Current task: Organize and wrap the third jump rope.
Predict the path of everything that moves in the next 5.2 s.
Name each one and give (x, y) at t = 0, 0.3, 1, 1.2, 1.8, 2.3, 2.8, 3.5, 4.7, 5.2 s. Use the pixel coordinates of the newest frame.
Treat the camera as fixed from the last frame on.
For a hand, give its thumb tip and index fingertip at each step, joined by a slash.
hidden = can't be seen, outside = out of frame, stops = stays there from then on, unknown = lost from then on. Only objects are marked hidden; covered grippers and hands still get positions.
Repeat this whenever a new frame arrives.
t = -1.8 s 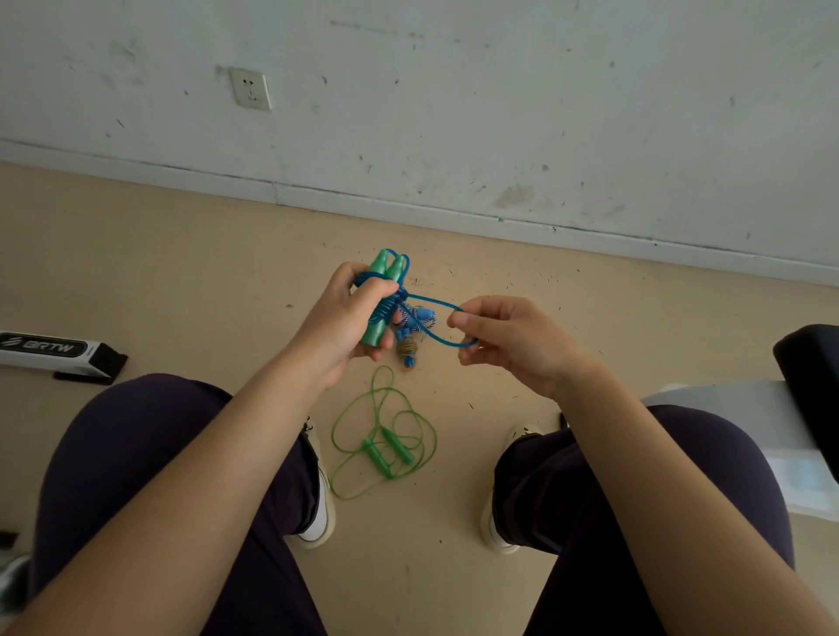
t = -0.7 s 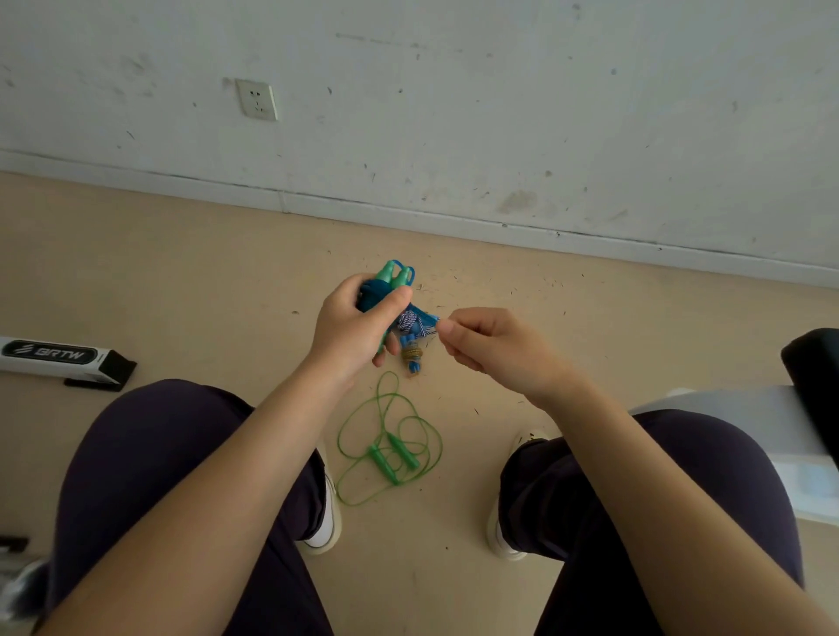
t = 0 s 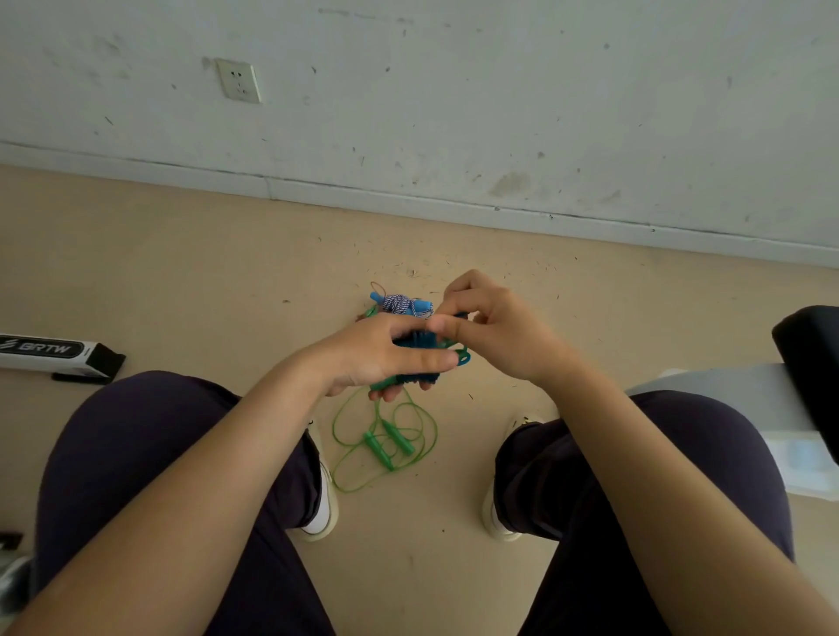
blue jump rope with green handles: (418, 357) (416, 352) (415, 366) (414, 362) (408, 359) (400, 355) (395, 339) (395, 338) (395, 340) (389, 332)
left hand: (459, 352)/(457, 349) (445, 340)/(448, 337) (449, 360)/(446, 352) (443, 357)/(442, 356) (445, 351)/(441, 354) (428, 341)/(434, 347) (421, 324)/(421, 325) (424, 322)/(419, 322) (425, 323)/(426, 321) (413, 306)/(409, 320)
right hand: (428, 326)/(430, 333) (429, 322)/(435, 328) (448, 297)/(445, 304) (455, 305)/(445, 289) (450, 313)/(436, 296) (453, 322)/(431, 317) (447, 345)/(439, 325) (446, 288)/(435, 294) (457, 329)/(444, 321) (440, 333)/(429, 298)

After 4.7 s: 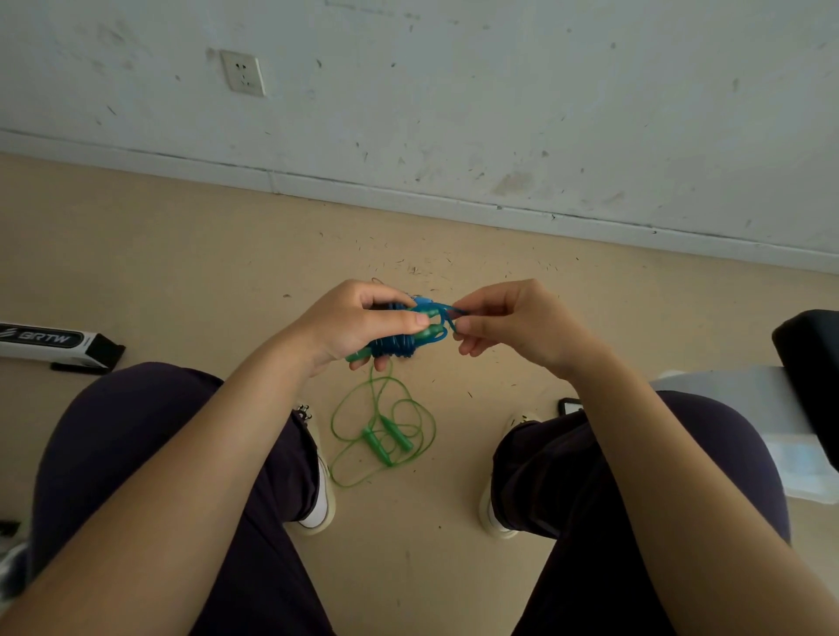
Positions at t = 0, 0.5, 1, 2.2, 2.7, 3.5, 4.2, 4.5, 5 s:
blue jump rope with green handles: (397, 334) (391, 326) (397, 322) (415, 328) (407, 324) (414, 329) (413, 322) stops
left hand: (428, 319)/(429, 317) (416, 301)/(411, 315) (422, 296)/(419, 310) (435, 314)/(434, 316) (429, 313)/(429, 314) (434, 324)/(433, 319) (437, 307)/(437, 309) (437, 306)/(439, 310) (425, 291)/(441, 302)
right hand: (459, 326)/(447, 317) (442, 328)/(432, 294) (448, 315)/(438, 296) (438, 301)/(441, 301) (445, 312)/(445, 308) (440, 320)/(450, 314) (436, 305)/(435, 311) (437, 309)/(433, 307) (444, 308)/(432, 306)

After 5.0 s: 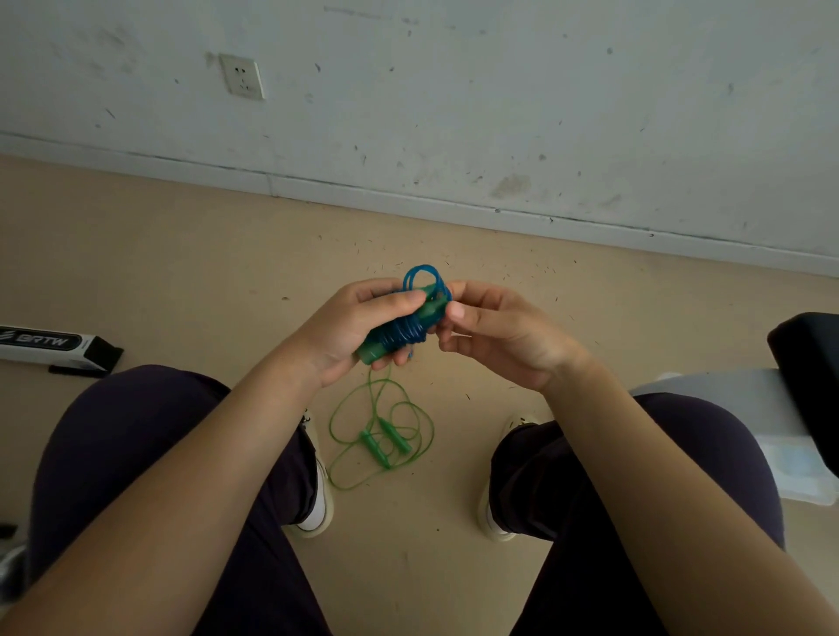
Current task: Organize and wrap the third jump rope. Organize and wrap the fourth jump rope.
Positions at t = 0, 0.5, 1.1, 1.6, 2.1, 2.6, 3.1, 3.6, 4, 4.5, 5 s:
blue jump rope with green handles: (405, 323) (401, 324) (403, 330) (418, 335) (406, 307) (385, 344) (379, 336) stops
green jump rope: (384, 439) (384, 439) (384, 439) (384, 439) (384, 439) (384, 439) (384, 439) (394, 444) (403, 378) (415, 267) (443, 306)
left hand: (422, 294)/(439, 305) (422, 295)/(432, 311) (430, 319)/(424, 316) (455, 326)/(442, 329) (429, 299)/(421, 294) (394, 334)/(375, 337) (373, 328)/(354, 330) (399, 412)/(392, 417) (409, 353)/(410, 351) (397, 209)/(407, 237) (370, 248)/(373, 246)
right hand: (441, 310)/(430, 309) (443, 310)/(449, 321) (454, 295)/(456, 297) (479, 257)/(489, 278) (456, 255)/(468, 268) (416, 326)/(424, 333) (415, 322)/(427, 328) (392, 407)/(402, 414) (413, 346)/(409, 348) (463, 239)/(470, 238) (508, 257)/(500, 274)

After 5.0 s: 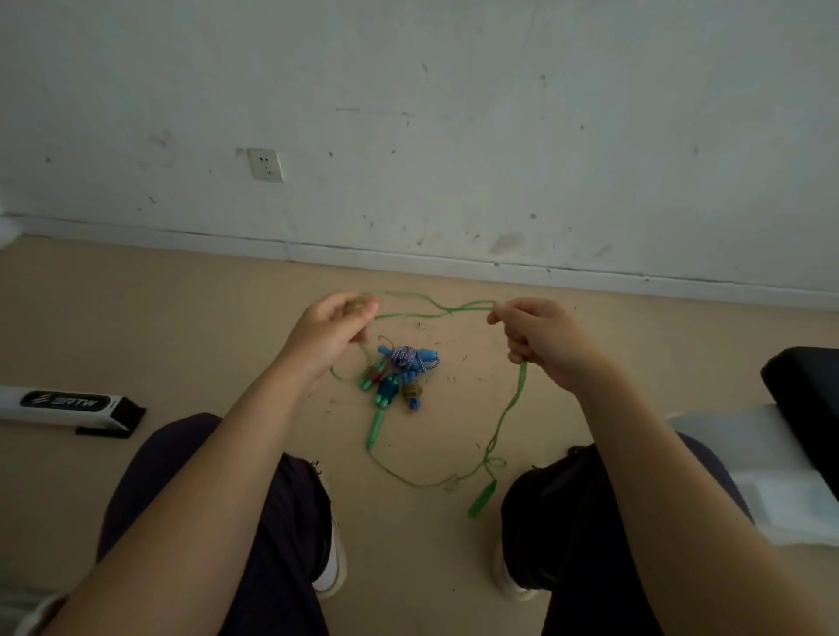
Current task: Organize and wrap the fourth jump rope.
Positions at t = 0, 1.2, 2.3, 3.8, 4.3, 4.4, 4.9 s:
green jump rope: (439, 354) (421, 423) (409, 420) (405, 377) (390, 370) (394, 371) (390, 366)
left hand: (374, 306)/(376, 304) (435, 349)/(432, 379) (423, 352)/(429, 364) (423, 355)/(422, 366) (414, 351)/(410, 366) (420, 353)/(418, 367) (400, 340)/(403, 347)
right hand: (496, 308)/(490, 323) (433, 374)/(436, 362) (432, 362)/(433, 363) (434, 358)/(438, 356) (457, 329)/(460, 319) (441, 343)/(443, 339) (468, 320)/(474, 320)

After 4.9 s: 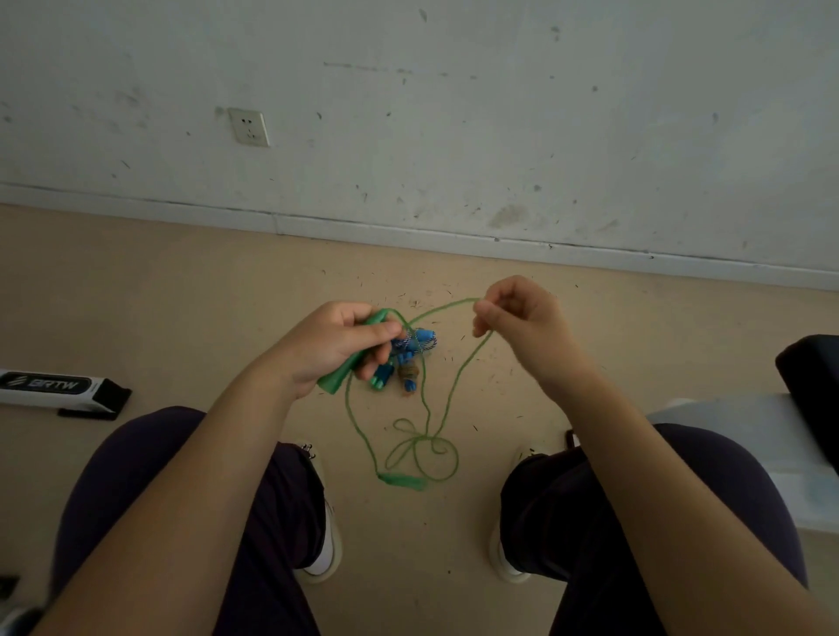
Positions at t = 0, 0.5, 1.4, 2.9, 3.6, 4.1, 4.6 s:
green jump rope: (387, 361) (383, 363) (382, 363) (416, 357) (416, 341) (388, 306) (377, 292)
left hand: (398, 329)/(401, 336) (397, 335)/(391, 347) (415, 345)/(410, 354) (430, 375)/(419, 381) (428, 358)/(420, 370) (402, 315)/(401, 318) (387, 297)/(393, 304)
right hand: (473, 307)/(479, 308) (471, 318)/(471, 319) (437, 338)/(441, 337) (438, 347)/(429, 338) (455, 310)/(442, 321) (440, 334)/(446, 322) (484, 292)/(485, 286)

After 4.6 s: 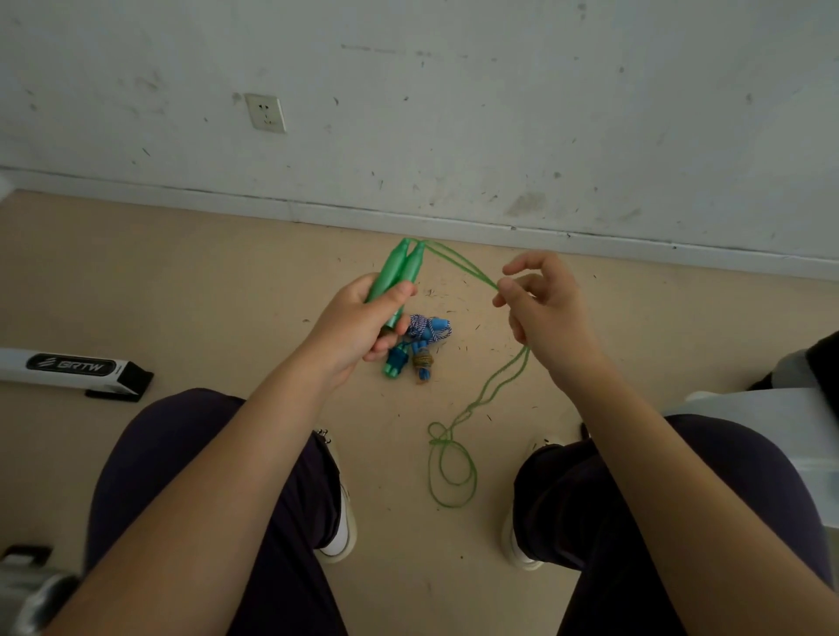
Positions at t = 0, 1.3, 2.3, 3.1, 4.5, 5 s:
green jump rope: (397, 278) (450, 369) (459, 350) (458, 351) (432, 314) (464, 351)
left hand: (407, 283)/(413, 290) (465, 367)/(467, 361) (466, 342)/(462, 354) (453, 347)/(461, 352) (429, 324)/(426, 311) (454, 353)/(470, 343)
right hand: (505, 279)/(507, 273) (444, 338)/(452, 331) (454, 298)/(464, 324) (451, 331)/(460, 329) (453, 320)/(457, 336) (455, 322)/(465, 318)

